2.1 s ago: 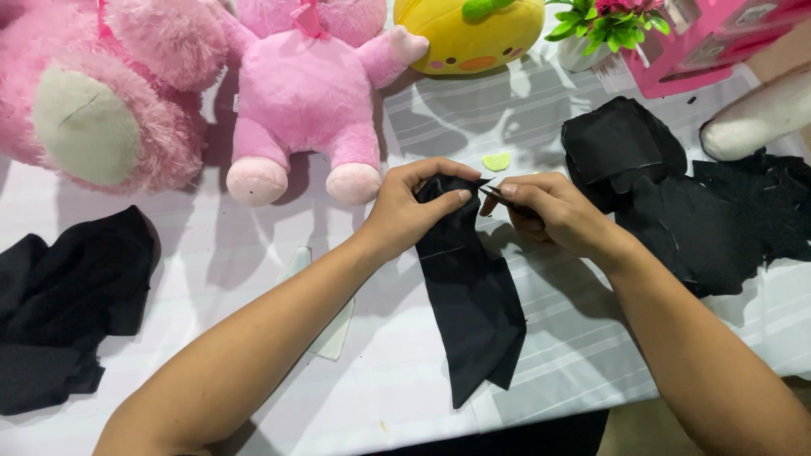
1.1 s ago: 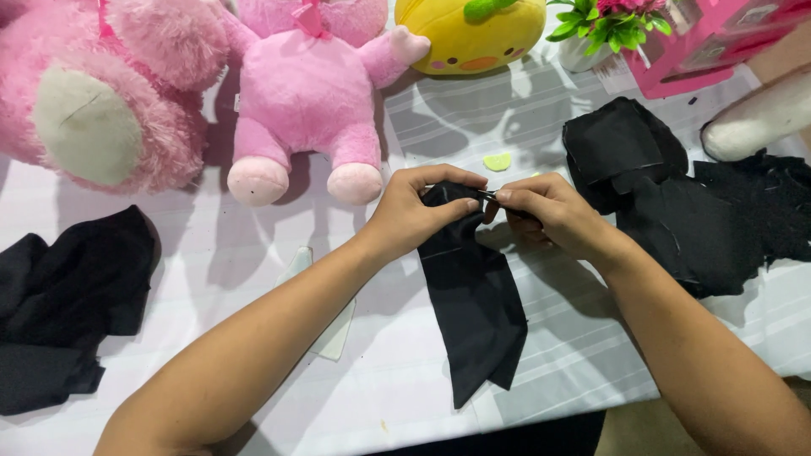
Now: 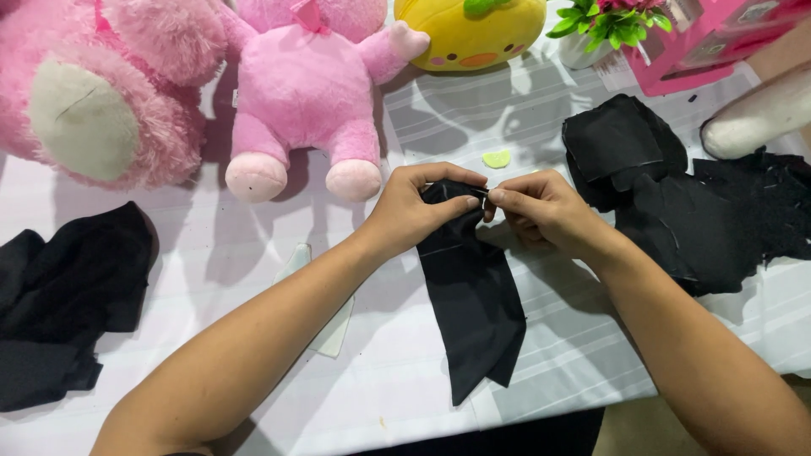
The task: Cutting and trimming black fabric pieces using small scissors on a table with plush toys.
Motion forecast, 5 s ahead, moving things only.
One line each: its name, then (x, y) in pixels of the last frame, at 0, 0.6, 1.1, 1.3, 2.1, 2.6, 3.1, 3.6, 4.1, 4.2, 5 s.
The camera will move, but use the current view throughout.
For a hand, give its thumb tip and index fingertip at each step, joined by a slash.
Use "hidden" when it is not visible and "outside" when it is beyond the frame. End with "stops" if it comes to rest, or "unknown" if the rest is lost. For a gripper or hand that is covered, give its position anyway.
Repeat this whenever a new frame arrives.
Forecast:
long black fabric piece: (470, 289) (470, 287) (470, 287) (470, 288) (471, 288) (470, 287) (469, 289) (471, 287) (464, 273) (461, 272) (463, 280)
small black scissors: (495, 198) (495, 197) (496, 195) (495, 196) (494, 198) (502, 196) (504, 214) (526, 177) (537, 169) (539, 167) (528, 184)
left hand: (474, 197)/(483, 172) (474, 197)/(483, 171) (476, 200)/(484, 171) (475, 200)/(483, 173) (477, 203)/(487, 175) (476, 202)/(484, 172) (478, 213)/(480, 135) (479, 206)/(484, 190) (451, 176)/(458, 149) (451, 174)/(458, 153) (467, 193)/(484, 182)
right hand: (492, 193)/(493, 222) (493, 195)/(490, 220) (492, 196)/(487, 217) (490, 196)/(487, 218) (489, 198)/(487, 220) (501, 204)/(505, 221) (487, 219)/(466, 202) (506, 184)/(503, 183) (515, 177)/(507, 185) (517, 173)/(509, 183) (504, 187)/(498, 197)

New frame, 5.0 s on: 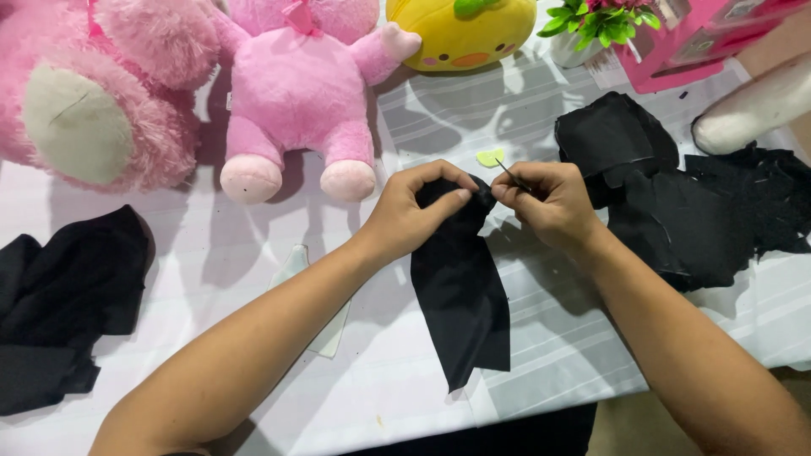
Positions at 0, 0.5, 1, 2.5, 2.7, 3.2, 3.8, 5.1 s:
small black scissors: (522, 182) (523, 179) (499, 185) (494, 201) (494, 201) (497, 199) (507, 172) (499, 194)
left hand: (461, 192)/(478, 181) (462, 189)/(478, 173) (457, 193)/(472, 168) (477, 213)/(488, 173) (473, 209)/(485, 174) (471, 212)/(486, 178) (444, 179)/(462, 150) (472, 206)/(482, 166)
right hand: (498, 185)/(493, 195) (500, 184)/(493, 191) (503, 176)/(490, 191) (496, 199)/(489, 216) (497, 197)/(493, 215) (501, 195)/(493, 208) (512, 164)/(498, 177) (501, 191)/(491, 201)

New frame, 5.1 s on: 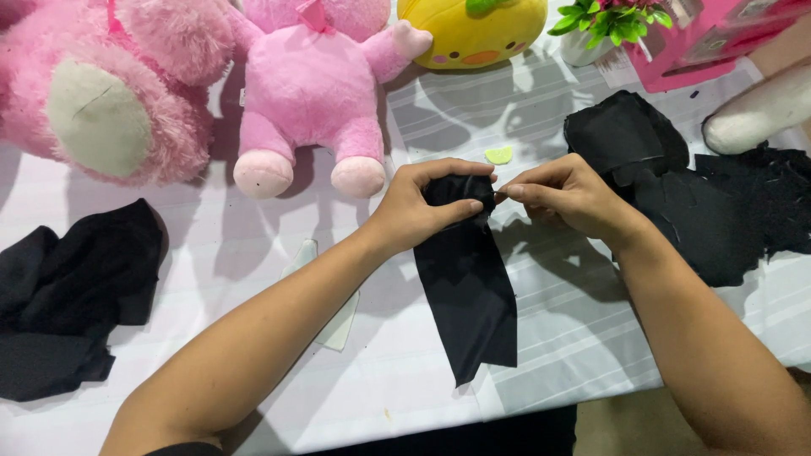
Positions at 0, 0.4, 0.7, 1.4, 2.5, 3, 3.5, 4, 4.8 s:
right hand: (510, 188)/(499, 198) (509, 192)/(496, 201) (508, 195)/(496, 202) (507, 194)/(498, 203) (504, 199)/(491, 206) (503, 199)/(491, 206) (504, 199)/(491, 204) (502, 200)/(490, 203) (498, 202)/(486, 206)

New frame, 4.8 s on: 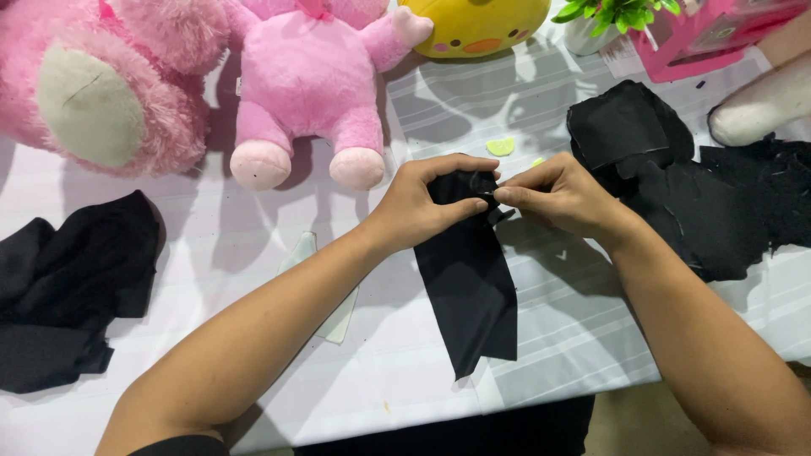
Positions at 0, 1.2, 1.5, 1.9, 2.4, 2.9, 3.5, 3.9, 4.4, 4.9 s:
small black scissors: (498, 193) (497, 189) (499, 188) (498, 189) (505, 171) (505, 162) (507, 182) (504, 183) (495, 178) (493, 178)
left hand: (484, 201)/(497, 158) (469, 181)/(489, 167) (477, 194)/(494, 164) (480, 195)/(492, 164) (477, 179)/(486, 149) (469, 177)/(478, 140) (469, 175)/(480, 141) (470, 176)/(481, 140) (474, 182)/(482, 142) (476, 183)/(484, 144)
right hand: (500, 194)/(488, 198) (503, 190)/(490, 193) (502, 189)/(488, 191) (502, 187)/(488, 191) (506, 170)/(490, 175) (513, 164)/(495, 176) (499, 170)/(491, 194) (495, 171)/(487, 194) (494, 175)/(482, 191) (492, 176)/(485, 200)

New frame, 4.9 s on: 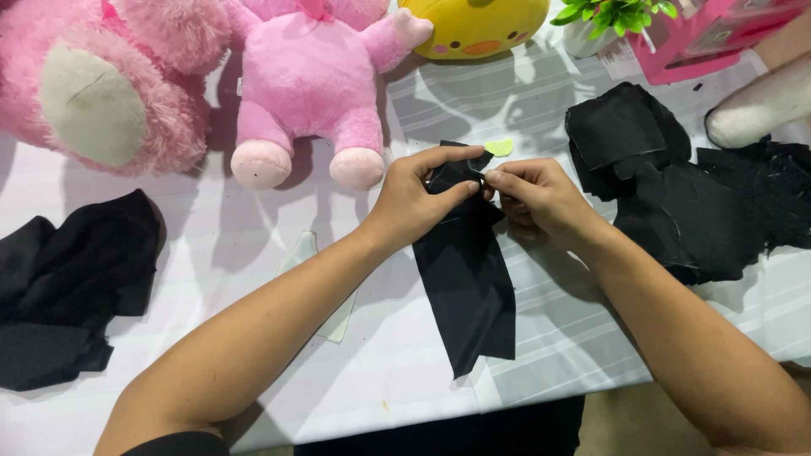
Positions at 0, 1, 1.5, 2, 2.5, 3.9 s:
small black scissors: (492, 179) (491, 177) (492, 178) (492, 176) (491, 178) (524, 167)
left hand: (475, 183)/(483, 144) (474, 183)/(480, 139) (474, 184)/(481, 140) (473, 183)/(480, 139) (474, 183)/(478, 138) (461, 176)/(465, 171)
right hand: (490, 176)/(484, 200) (490, 173)/(492, 203) (490, 173)/(493, 205) (490, 172)/(492, 204) (489, 180)/(493, 207) (497, 172)/(495, 172)

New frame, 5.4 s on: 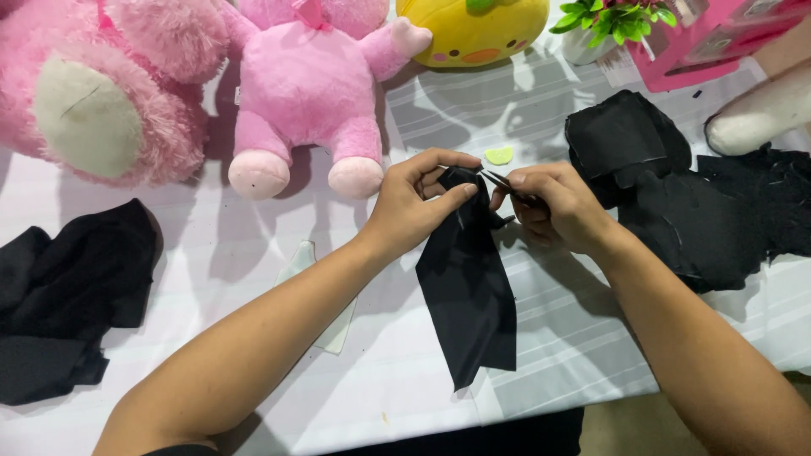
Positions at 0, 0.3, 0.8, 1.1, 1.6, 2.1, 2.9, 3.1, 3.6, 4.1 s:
small black scissors: (513, 191) (507, 192) (493, 186) (492, 188) (493, 188) (492, 189) (492, 190) (490, 192) (518, 178) (526, 172)
left hand: (469, 187)/(474, 158) (470, 192)/(477, 161) (476, 195)/(482, 161) (475, 196)/(482, 160) (478, 197)/(485, 160) (479, 202)/(489, 163) (477, 205)/(488, 167) (478, 206)/(490, 166) (474, 211)/(485, 158) (465, 189)/(473, 158)
right hand: (511, 177)/(501, 208) (500, 180)/(499, 217) (488, 181)/(506, 220) (488, 185)/(502, 220) (489, 184)/(494, 216) (489, 187)/(493, 218) (488, 189)/(498, 221) (487, 190)/(494, 221) (490, 186)/(491, 188) (503, 181)/(504, 179)

